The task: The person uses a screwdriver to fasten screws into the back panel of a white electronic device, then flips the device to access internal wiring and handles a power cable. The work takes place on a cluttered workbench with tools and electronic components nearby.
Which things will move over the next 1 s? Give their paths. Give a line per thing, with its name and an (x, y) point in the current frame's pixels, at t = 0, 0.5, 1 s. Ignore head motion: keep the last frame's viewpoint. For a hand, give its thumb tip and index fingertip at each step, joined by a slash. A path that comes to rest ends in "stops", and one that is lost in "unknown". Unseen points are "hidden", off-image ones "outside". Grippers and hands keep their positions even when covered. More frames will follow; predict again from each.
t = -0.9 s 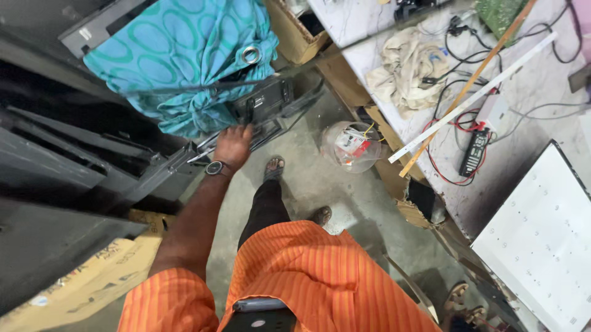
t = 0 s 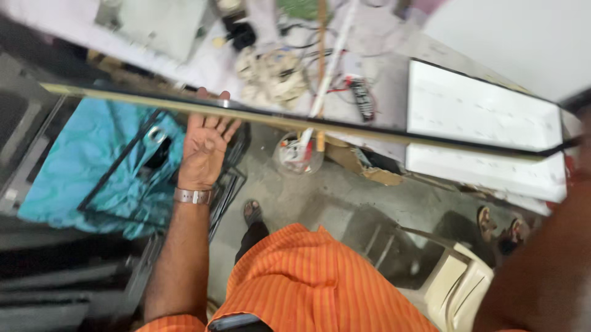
black TV bezel frame: (309, 124) (440, 218) outside
left hand: (205, 145)/(203, 97) (488, 220)/(510, 183) outside

